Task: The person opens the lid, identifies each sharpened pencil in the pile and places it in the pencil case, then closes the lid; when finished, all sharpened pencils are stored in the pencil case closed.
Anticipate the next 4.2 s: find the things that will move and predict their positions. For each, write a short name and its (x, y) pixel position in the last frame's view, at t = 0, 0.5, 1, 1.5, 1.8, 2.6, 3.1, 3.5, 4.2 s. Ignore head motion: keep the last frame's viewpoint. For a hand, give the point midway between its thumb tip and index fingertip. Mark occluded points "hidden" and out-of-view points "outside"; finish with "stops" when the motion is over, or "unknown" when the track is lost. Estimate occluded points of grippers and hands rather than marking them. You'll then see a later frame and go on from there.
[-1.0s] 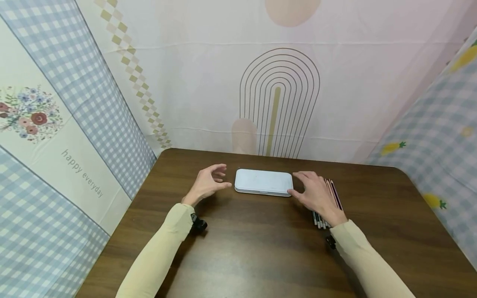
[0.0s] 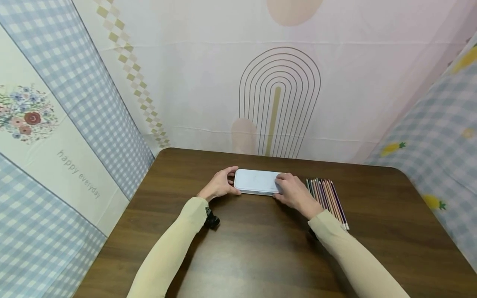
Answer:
pale blue hinged pencil case: (262, 182) (262, 182) (262, 182) (263, 181) (263, 181) (264, 174) stops
right hand: (276, 188) (269, 191) (268, 190) (270, 188) (275, 180) (292, 156) (292, 154) (293, 154) (308, 161)

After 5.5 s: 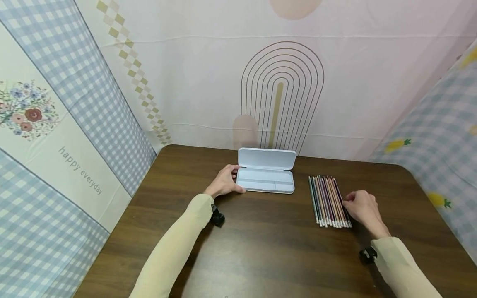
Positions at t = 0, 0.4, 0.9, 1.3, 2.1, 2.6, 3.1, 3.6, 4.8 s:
blue pencil: (342, 202) (344, 202) (346, 203) (349, 199) (314, 183) (287, 178) (270, 176) (265, 176) (265, 178)
right hand: (347, 200) (349, 203) (348, 206) (351, 202) (325, 188) (295, 180) (277, 177) (272, 177) (272, 178)

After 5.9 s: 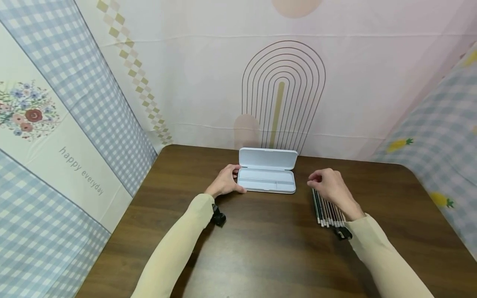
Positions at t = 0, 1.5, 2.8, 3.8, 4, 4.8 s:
yellow pencil: hidden (342, 200) (341, 193) (296, 178) (287, 176) (266, 175)
right hand: (310, 181) (344, 204) (344, 198) (305, 181) (295, 177) (271, 175)

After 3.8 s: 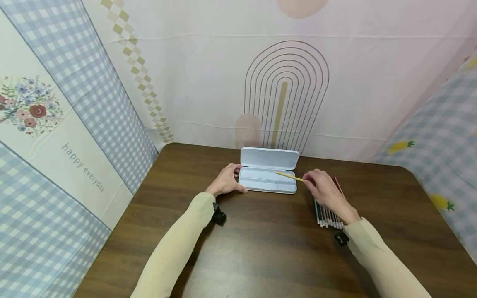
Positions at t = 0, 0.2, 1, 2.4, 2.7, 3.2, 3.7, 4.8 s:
yellow pencil: (297, 179) (289, 176) (267, 175) stops
right hand: (306, 181) (296, 178) (272, 175) (272, 174) (277, 173) (294, 176) (316, 188) (340, 208)

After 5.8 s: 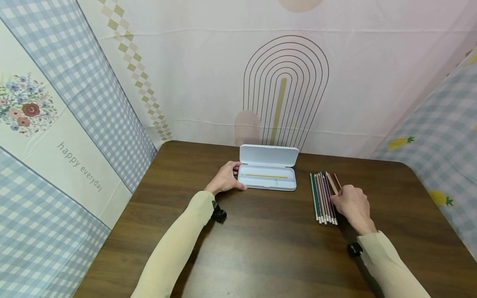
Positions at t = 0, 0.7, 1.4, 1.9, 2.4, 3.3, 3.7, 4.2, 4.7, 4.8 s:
yellow pencil: (338, 195) (320, 185) (290, 175) (275, 173) (269, 173) stops
right hand: (337, 201) (327, 191) (296, 177) (282, 174) (273, 173) (270, 173) (271, 173) (276, 172) (291, 172) (294, 173)

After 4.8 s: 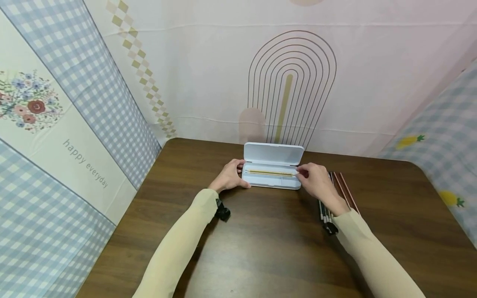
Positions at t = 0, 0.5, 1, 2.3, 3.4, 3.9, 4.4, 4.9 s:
pink pencil: hidden hidden (335, 197) (338, 198) (310, 180) (294, 173) (281, 170) (275, 169)
right hand: (299, 172) (323, 185) (334, 198) (338, 203) (318, 184) (301, 176) (287, 172) (280, 170)

